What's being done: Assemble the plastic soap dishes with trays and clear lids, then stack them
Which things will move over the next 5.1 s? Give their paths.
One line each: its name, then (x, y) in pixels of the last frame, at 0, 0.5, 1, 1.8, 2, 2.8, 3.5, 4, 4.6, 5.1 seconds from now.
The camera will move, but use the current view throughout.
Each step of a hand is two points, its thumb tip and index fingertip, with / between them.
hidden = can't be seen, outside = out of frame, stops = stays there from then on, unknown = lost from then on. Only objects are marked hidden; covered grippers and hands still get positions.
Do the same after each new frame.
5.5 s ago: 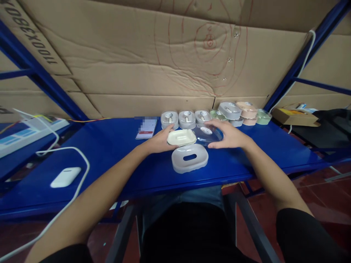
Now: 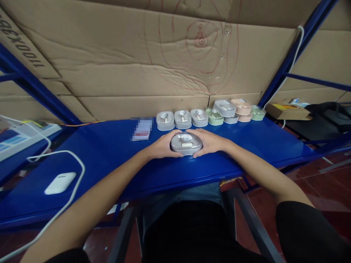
gray soap dish body: (186, 145) (198, 123) (267, 96) (253, 105) stops
cream soap tray: (186, 146) (198, 125) hidden hidden hidden hidden hidden hidden hidden hidden
clear lid with sticker: (186, 140) (199, 119) (269, 93) (254, 103) stops
gray soap dish body: (199, 118) (199, 118) (199, 118) (199, 118) (199, 118) (199, 123) (185, 144) (176, 140) (181, 144) (190, 150)
cream soap tray: hidden hidden hidden hidden hidden hidden (186, 145) (176, 141) (183, 146) (173, 138)
clear lid with sticker: (199, 115) (199, 115) (199, 115) (199, 115) (199, 115) (199, 120) (186, 140) (204, 130) (210, 132) (210, 132)
left hand: (183, 156)/(184, 134) (179, 143)/(173, 119) (178, 142)/(176, 125) (177, 142)/(175, 128) (176, 140)/(174, 128) (177, 139)/(177, 132) (184, 156)/(184, 129) (173, 152)/(173, 129) (179, 157)/(182, 129) (173, 149)/(171, 124)
right hand: (192, 159)/(183, 131) (200, 137)/(200, 110) (255, 97)/(268, 92) (253, 112)/(264, 104) unknown

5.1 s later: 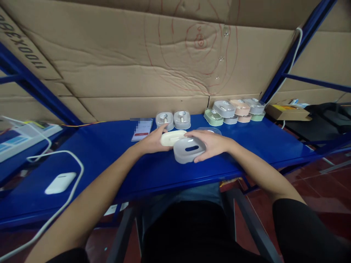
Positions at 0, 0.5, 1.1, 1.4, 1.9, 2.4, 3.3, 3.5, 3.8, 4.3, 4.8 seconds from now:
gray soap dish body: (189, 150) (188, 156) (188, 156) (186, 156) (184, 157) (184, 157) (194, 141) (190, 139) (188, 144) (188, 145) (185, 146)
cream soap tray: (173, 138) (174, 137) (174, 137) (174, 137) (174, 137) (174, 137) (173, 140) (185, 149) stops
clear lid with sticker: (210, 131) (206, 133) (189, 150) (187, 151) (185, 152) (184, 152) (195, 136) (192, 135) (189, 139) (188, 141) (186, 141)
left hand: (173, 149)/(171, 124) (172, 147)/(169, 124) (174, 147)/(171, 125) (174, 147)/(171, 126) (174, 148)/(171, 125) (174, 148)/(171, 125) (176, 151)/(175, 126) (186, 156)/(181, 128) (187, 158)/(183, 129) (185, 154)/(184, 134) (183, 157)/(182, 138)
right hand: (192, 163)/(182, 136) (207, 144)/(202, 124) (192, 162)/(180, 136) (190, 165)/(179, 139) (188, 167)/(177, 141) (187, 170)/(177, 143) (199, 154)/(191, 133) (195, 152)/(189, 128) (193, 157)/(186, 132) (192, 158)/(183, 133) (190, 159)/(182, 132)

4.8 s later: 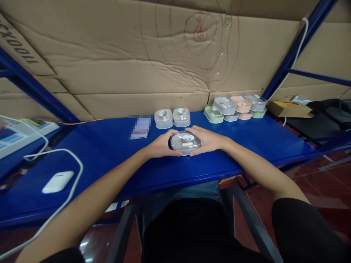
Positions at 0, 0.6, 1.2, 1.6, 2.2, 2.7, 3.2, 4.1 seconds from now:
gray soap dish body: (185, 143) (185, 144) (188, 133) (241, 86) (234, 95) stops
cream soap tray: (186, 145) (186, 144) (189, 134) hidden hidden hidden hidden hidden
clear lid with sticker: (185, 139) (186, 139) (189, 129) (242, 82) (234, 91) stops
gray soap dish body: (181, 118) (181, 118) (181, 118) (181, 118) (181, 118) (179, 118) (188, 128) (175, 137)
cream soap tray: hidden hidden hidden hidden hidden hidden (188, 130) (175, 137)
clear lid with sticker: (181, 114) (181, 114) (181, 114) (181, 114) (181, 114) (179, 113) (188, 125) (198, 120)
left hand: (182, 155)/(181, 135) (181, 155)/(182, 133) (176, 143)/(176, 128) (176, 143)/(175, 130) (176, 144)/(175, 131) (176, 145)/(175, 131) (179, 148)/(174, 125) (172, 149)/(170, 125)
right hand: (189, 157)/(181, 130) (193, 157)/(182, 130) (193, 147)/(187, 120) (235, 95)/(251, 85) (230, 97)/(250, 88) (171, 113)/(185, 109) (194, 140)/(186, 122) (196, 127)/(203, 116)

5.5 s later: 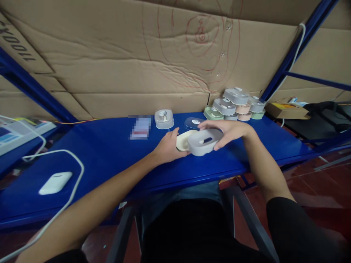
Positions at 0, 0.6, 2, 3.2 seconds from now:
gray soap dish body: (205, 142) (203, 148) (199, 149) (201, 141)
cream soap tray: (185, 141) (175, 137) stops
clear lid with sticker: (194, 123) (197, 121) (199, 143) (202, 137)
left hand: (189, 154)/(179, 127) (170, 149)/(171, 130) (173, 148)/(170, 126) (176, 150)/(173, 127)
right hand: (208, 148)/(194, 126) (197, 123)/(199, 113) (203, 158)/(191, 138) (205, 156)/(198, 128)

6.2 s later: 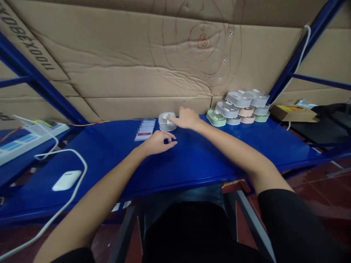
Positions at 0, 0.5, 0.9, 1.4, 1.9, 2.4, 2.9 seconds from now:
gray soap dish body: (167, 122) (178, 133) (186, 142) (177, 136) (184, 142) (188, 136) (189, 154)
cream soap tray: hidden hidden (188, 144) (177, 136) (186, 143) (177, 143) (178, 134)
clear lid with sticker: (167, 118) (177, 129) (186, 139) (202, 128) (205, 130) (203, 129) (201, 129)
left hand: (177, 143)/(169, 147) (175, 138)/(165, 143) (183, 155)/(181, 129) (176, 147)/(173, 128) (181, 154)/(180, 129) (179, 150)/(176, 125) (178, 144)/(170, 123)

